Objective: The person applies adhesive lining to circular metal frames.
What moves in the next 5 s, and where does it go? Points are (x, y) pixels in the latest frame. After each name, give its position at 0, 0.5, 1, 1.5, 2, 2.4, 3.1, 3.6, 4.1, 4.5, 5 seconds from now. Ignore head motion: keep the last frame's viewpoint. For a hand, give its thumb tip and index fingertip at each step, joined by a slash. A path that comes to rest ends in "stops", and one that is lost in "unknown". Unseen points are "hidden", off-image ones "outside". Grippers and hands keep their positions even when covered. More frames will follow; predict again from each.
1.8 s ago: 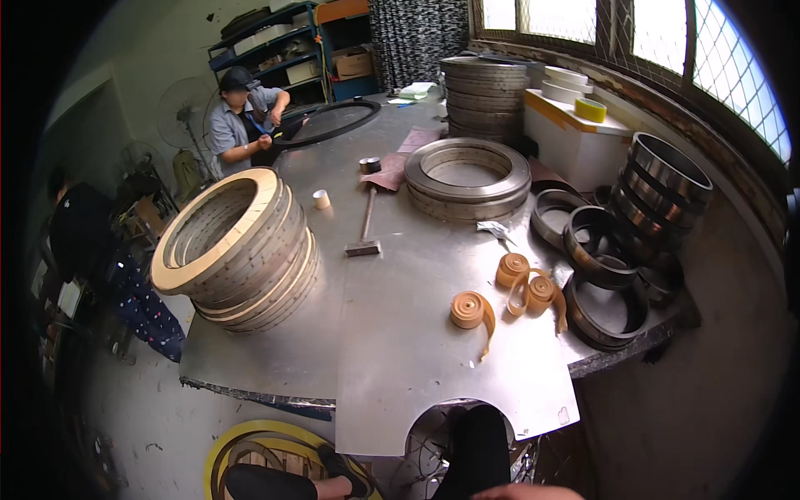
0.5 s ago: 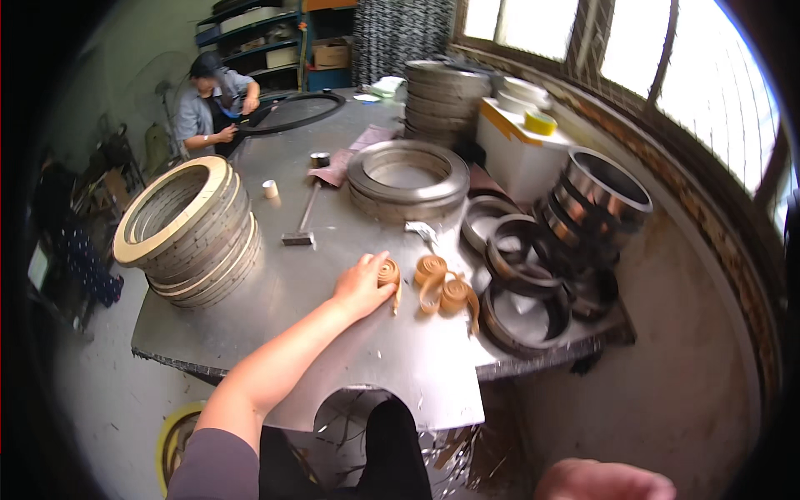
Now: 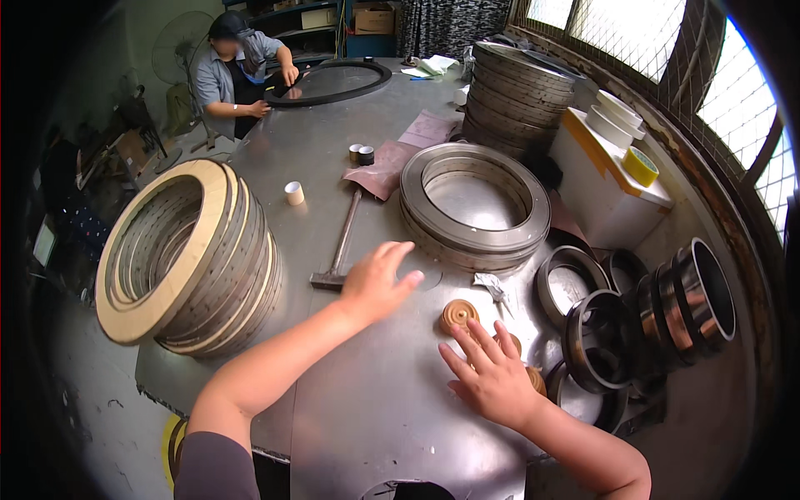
coiled steel strip ring: (475, 197) (468, 206) (465, 212) (419, 407) (395, 416) (401, 483) (412, 474) (411, 465) (411, 465) (404, 464) (414, 466)
flat flanged metal ring: (475, 203) (468, 211) (465, 215) (421, 405) (399, 400) (402, 478) (413, 468) (415, 452) (419, 460) (436, 461) (139, 291)
left hand: (419, 275)/(408, 240) (423, 193)/(391, 171) (401, 189)/(383, 174) (289, 367)/(312, 350) (285, 407)/(286, 393) (332, 497)/(347, 497) (331, 480)/(327, 438) (336, 443)/(328, 405) (327, 448)/(321, 414) (311, 413)/(298, 377) (330, 433)/(322, 406)
right hand: (456, 376)/(446, 341) (519, 215)/(547, 205) (533, 214)/(550, 204) (543, 373)/(569, 301) (529, 410)/(560, 394) (472, 497)/(482, 494) (511, 477)/(535, 456) (493, 461)/(528, 438) (506, 468)/(544, 439) outside/(569, 496) (178, 393)/(150, 330)

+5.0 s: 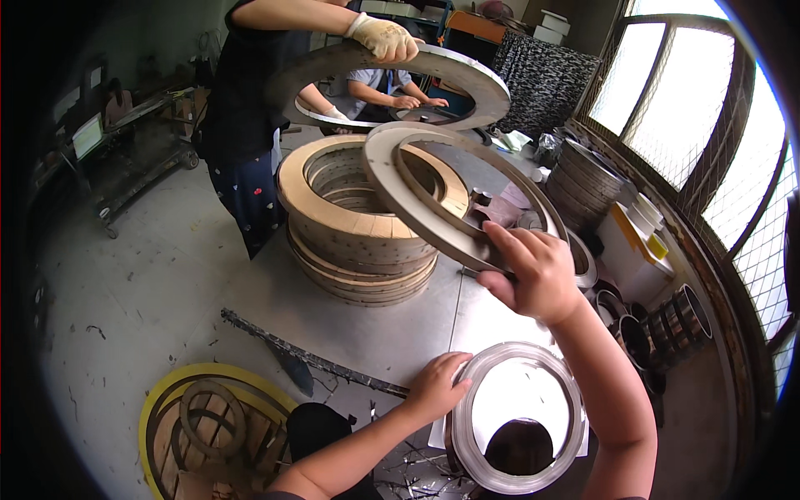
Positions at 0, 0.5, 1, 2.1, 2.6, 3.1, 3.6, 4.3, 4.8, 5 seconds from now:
tan paper tape roll: (553, 311) (553, 311) (553, 311) hidden (500, 493) outside outside (496, 455) (466, 483) (454, 494)
flat flanged metal ring: (465, 200) (368, 190) stops
tall stack of tape-lined metal rings: (369, 219) (369, 219) (369, 235) (325, 226) (365, 231) stops
left hand: (469, 379)/(468, 355) (277, 250)/(277, 242) (274, 231)/(281, 230) (249, 228)/(260, 227) (449, 494)/(434, 470) outside outside (508, 444)/(519, 433) (499, 463)/(496, 457) (475, 481)/(487, 476)
right hand: (475, 280)/(492, 225) (492, 195)/(484, 192) (443, 210)/(429, 210) (527, 307)/(539, 291) outside/(511, 465) outside outside (477, 459)/(503, 443) (446, 464)/(459, 456) (444, 495)/(461, 491)

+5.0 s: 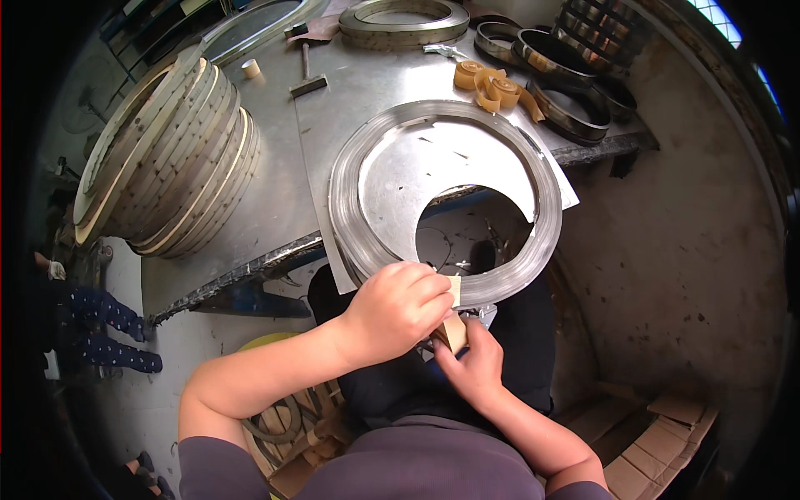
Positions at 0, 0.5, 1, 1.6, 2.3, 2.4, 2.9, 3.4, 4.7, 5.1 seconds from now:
tan paper tape roll: (451, 332) (478, 246) (466, 251) (514, 320) (463, 256) (463, 259) (526, 308) (481, 249) (531, 294) (509, 230)
left hand: (442, 312)/(449, 298) (444, 285)/(442, 262) (457, 230)/(463, 223) (483, 249)/(481, 242) (458, 240)/(472, 237) (456, 243)/(470, 240) (496, 246)/(487, 244) (481, 242)/(483, 242) (488, 245)/(485, 243) (522, 247)/(506, 234)
right hand: (438, 342)/(455, 325) (471, 245)/(502, 237) (451, 308)/(465, 296) (492, 322)/(518, 306) (463, 290)/(481, 269) (461, 289)/(483, 265) (512, 312)/(531, 292) (519, 294)/(528, 286) (511, 298)/(519, 272) (510, 248)/(525, 216)

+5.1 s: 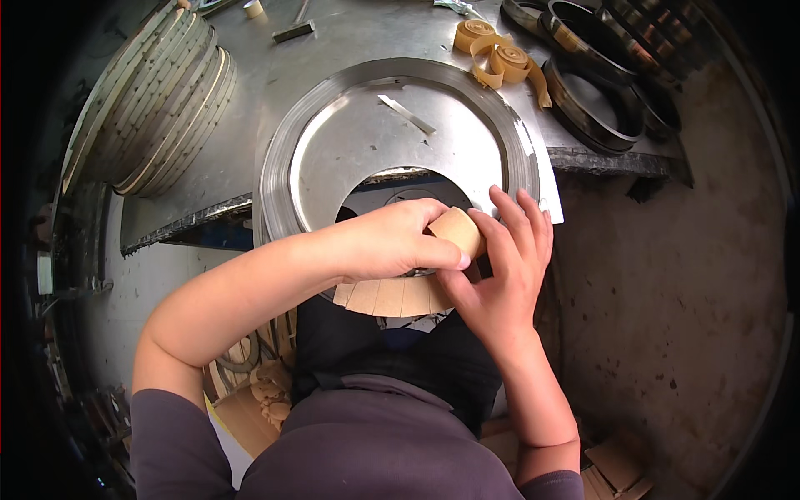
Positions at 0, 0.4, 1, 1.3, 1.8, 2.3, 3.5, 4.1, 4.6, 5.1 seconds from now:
tan paper tape roll: (456, 234) (452, 249) (472, 225) (480, 235) (488, 248) (427, 290) (434, 262) (426, 268) (443, 250) (465, 303)
coiled steel strip ring: (400, 186) (400, 186) (400, 186) (392, 184) (382, 182) (390, 184) (397, 189) stops
left hand: (460, 261)/(459, 235) (445, 240)/(458, 236) (485, 228)/(493, 250) (503, 238)/(503, 262) (501, 248)/(494, 270) (429, 311)/(413, 306) (437, 303)/(432, 253) (411, 251)/(426, 248) (446, 274)/(449, 243) (430, 246)/(443, 243)
right hand: (452, 256)/(479, 222) (458, 286)/(472, 260) (463, 256)/(483, 187) (484, 126)/(501, 83) (409, 83)/(400, 55) (472, 105)/(479, 73) (422, 266)/(454, 245) (417, 301)/(439, 278) (438, 271)/(468, 243) (446, 305)/(462, 282)

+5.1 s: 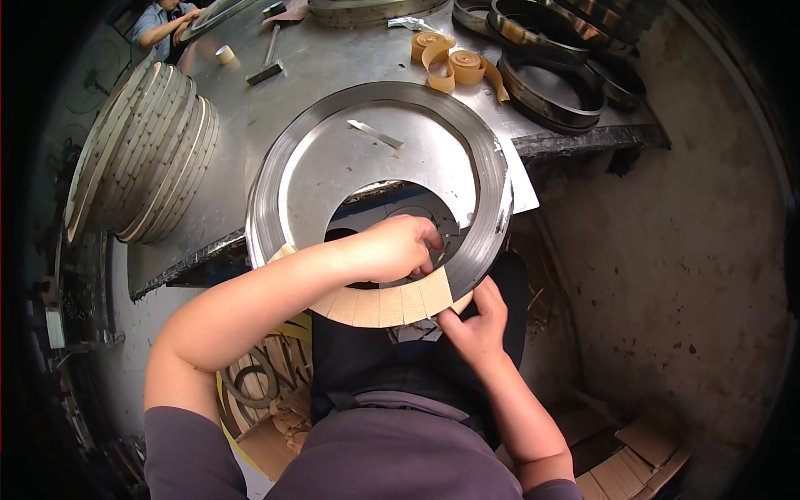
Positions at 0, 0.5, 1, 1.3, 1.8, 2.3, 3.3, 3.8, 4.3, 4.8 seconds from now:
tan paper tape roll: (462, 301) (441, 241) (482, 287) (473, 243) (436, 240) (518, 265) (493, 243) (424, 299) (404, 268) (449, 338)
left hand: (421, 253)/(434, 249) (448, 257)/(449, 243) (445, 248)/(453, 252) (456, 210)/(466, 247) (424, 241)/(446, 256) (462, 208)/(480, 248) (505, 237)/(501, 275) (428, 316)/(413, 326) (401, 250)/(413, 251) (425, 260)/(425, 254)
right hand: (445, 306)/(457, 281) (445, 267)/(468, 231) (466, 296)/(477, 268) (465, 259)/(478, 224) (468, 267)/(470, 244) (502, 277)/(514, 244) (386, 105)/(371, 75) (454, 123)/(462, 85) (484, 273)/(496, 256) (433, 341)/(451, 318)

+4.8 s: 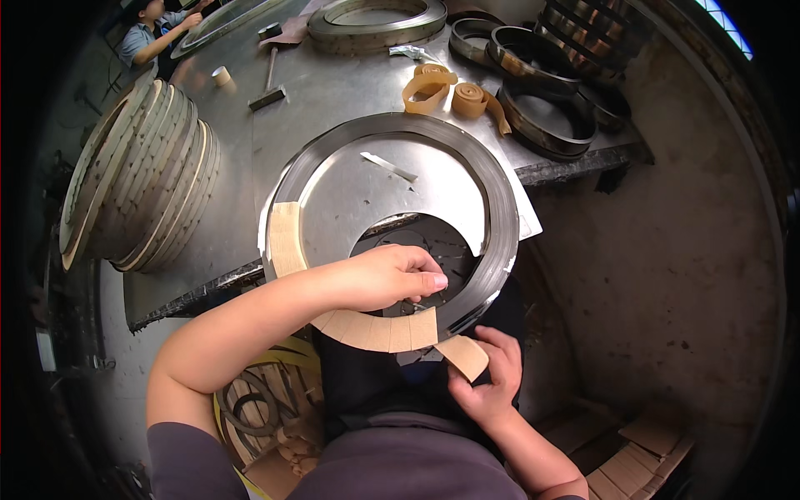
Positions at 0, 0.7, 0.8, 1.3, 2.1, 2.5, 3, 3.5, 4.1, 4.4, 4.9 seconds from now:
tan paper tape roll: (465, 357) (430, 286) (432, 291) (449, 274) (497, 303) (446, 267) (511, 301) (477, 258) (490, 270) (461, 310) (425, 313)
coiled steel strip ring: (392, 231) (392, 231) (392, 231) (392, 231) (392, 231) (392, 231) (392, 231) (393, 230) (372, 229) (378, 229) (387, 227)
left hand: (441, 287)/(436, 281) (419, 276)/(432, 266) (420, 281)/(432, 273) (462, 298)/(450, 274) (462, 242)/(462, 262) (442, 266)/(450, 255) (467, 252)/(472, 270) (491, 260)/(497, 274) (507, 270)/(501, 290) (471, 319)/(460, 336) (426, 330)/(422, 307)
right hand: (449, 362)/(467, 340) (434, 319)/(447, 296) (427, 319)/(441, 292) (441, 290)/(462, 253) (483, 312)/(500, 283) (500, 291)/(512, 275) (502, 312)/(512, 285) (489, 216)/(511, 157) (382, 138)/(362, 110) (422, 142)/(414, 114) (473, 152)/(489, 117)

